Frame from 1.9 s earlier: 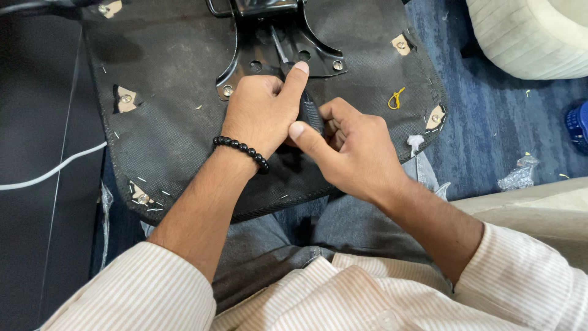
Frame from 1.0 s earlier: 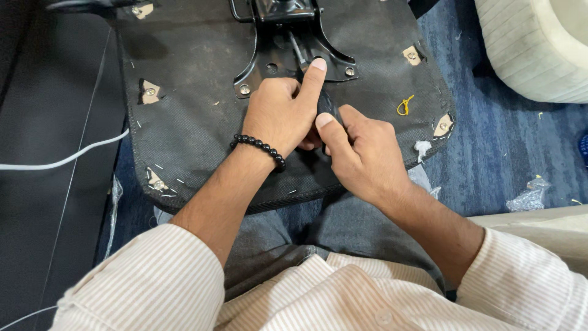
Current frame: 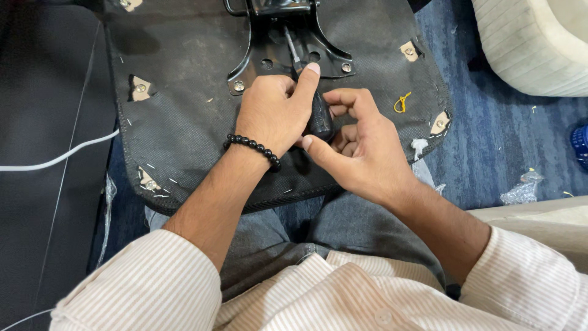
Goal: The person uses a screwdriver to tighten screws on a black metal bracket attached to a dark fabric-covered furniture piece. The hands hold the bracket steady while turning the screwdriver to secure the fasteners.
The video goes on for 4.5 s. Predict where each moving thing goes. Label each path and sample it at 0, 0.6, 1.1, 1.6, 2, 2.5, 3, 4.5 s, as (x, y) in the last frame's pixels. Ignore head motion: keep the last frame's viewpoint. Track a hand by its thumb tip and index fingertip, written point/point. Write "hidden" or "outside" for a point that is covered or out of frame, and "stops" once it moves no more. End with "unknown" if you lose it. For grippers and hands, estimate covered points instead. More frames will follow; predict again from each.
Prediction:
right hand: (310, 147)/(330, 101) (321, 115)/(325, 135) (315, 123)/(334, 139) (325, 115)/(328, 145) (307, 128)/(333, 123) (310, 131)/(334, 120) (319, 115)/(330, 136) (313, 145)/(334, 97)

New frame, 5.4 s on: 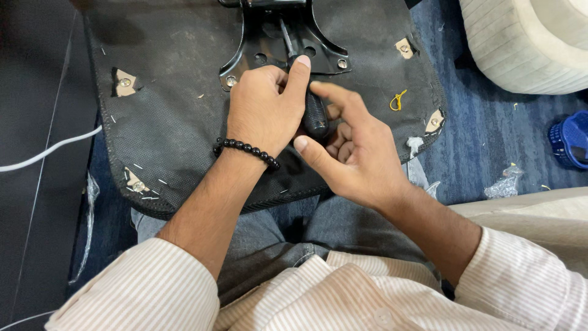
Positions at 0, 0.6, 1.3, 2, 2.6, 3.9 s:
left hand: (303, 58)/(297, 97) (294, 52)/(289, 87) (286, 48)/(287, 83) (288, 50)/(286, 79) stops
right hand: (301, 146)/(320, 87) (305, 135)/(326, 95) (308, 135)/(328, 93) (304, 141)/(316, 84) (298, 140)/(324, 74) (298, 131)/(319, 105)

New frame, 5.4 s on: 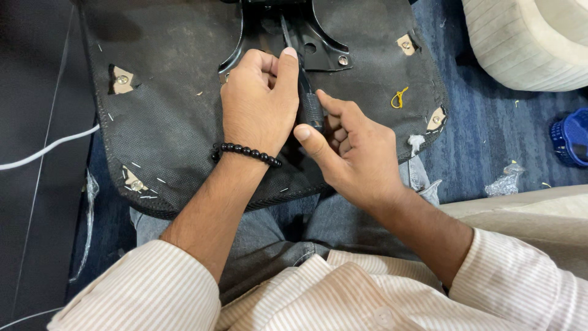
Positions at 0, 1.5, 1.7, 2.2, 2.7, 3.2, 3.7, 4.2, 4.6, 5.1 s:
right hand: (299, 134)/(322, 91) (302, 143)/(316, 78) (302, 140)/(317, 79) (301, 141)/(316, 79) (301, 141)/(316, 80) (302, 141)/(315, 79) (305, 141)/(324, 81) (300, 141)/(326, 76) (304, 137)/(325, 83) (296, 136)/(330, 80)

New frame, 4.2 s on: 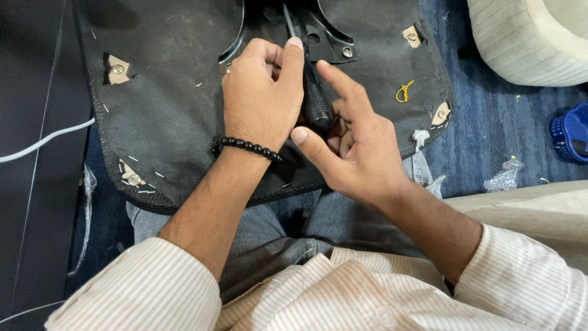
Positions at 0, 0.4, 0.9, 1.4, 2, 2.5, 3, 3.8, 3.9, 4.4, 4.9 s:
right hand: (302, 135)/(329, 68) (305, 132)/(327, 75) (298, 130)/(333, 72) (306, 136)/(307, 79) (304, 131)/(326, 85) (303, 138)/(317, 77) (303, 139)/(317, 77) (299, 132)/(320, 74) (301, 135)/(320, 75) (305, 138)/(320, 77) (304, 140)/(307, 79)

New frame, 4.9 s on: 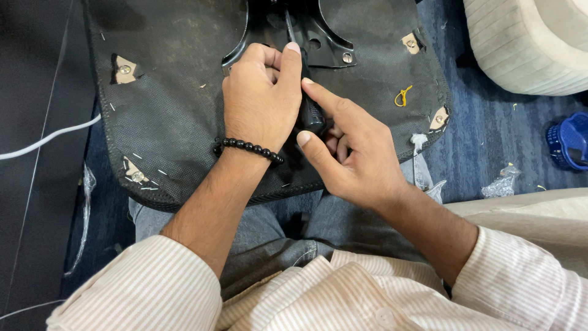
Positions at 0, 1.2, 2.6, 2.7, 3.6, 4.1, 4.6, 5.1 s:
right hand: (305, 141)/(310, 81) (302, 140)/(316, 76) (299, 128)/(321, 92) (297, 127)/(321, 94) (301, 140)/(323, 73) (300, 129)/(323, 92) (298, 136)/(321, 79) (295, 140)/(323, 73)

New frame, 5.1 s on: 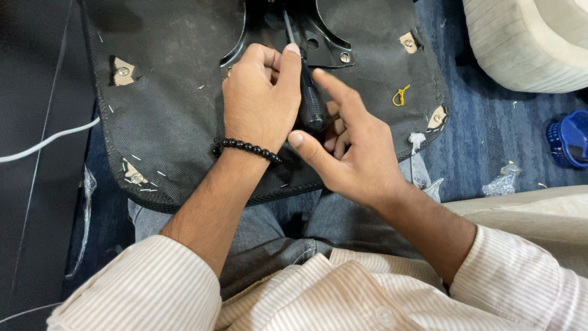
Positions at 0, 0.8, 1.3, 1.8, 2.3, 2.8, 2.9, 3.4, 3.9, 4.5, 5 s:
right hand: (295, 140)/(322, 73) (301, 139)/(323, 74) (297, 133)/(323, 97) (300, 139)/(319, 85) (298, 143)/(306, 83) (302, 128)/(327, 99) (298, 129)/(327, 88) (300, 131)/(323, 91) (298, 143)/(322, 77) (293, 132)/(319, 91) (299, 138)/(307, 79)

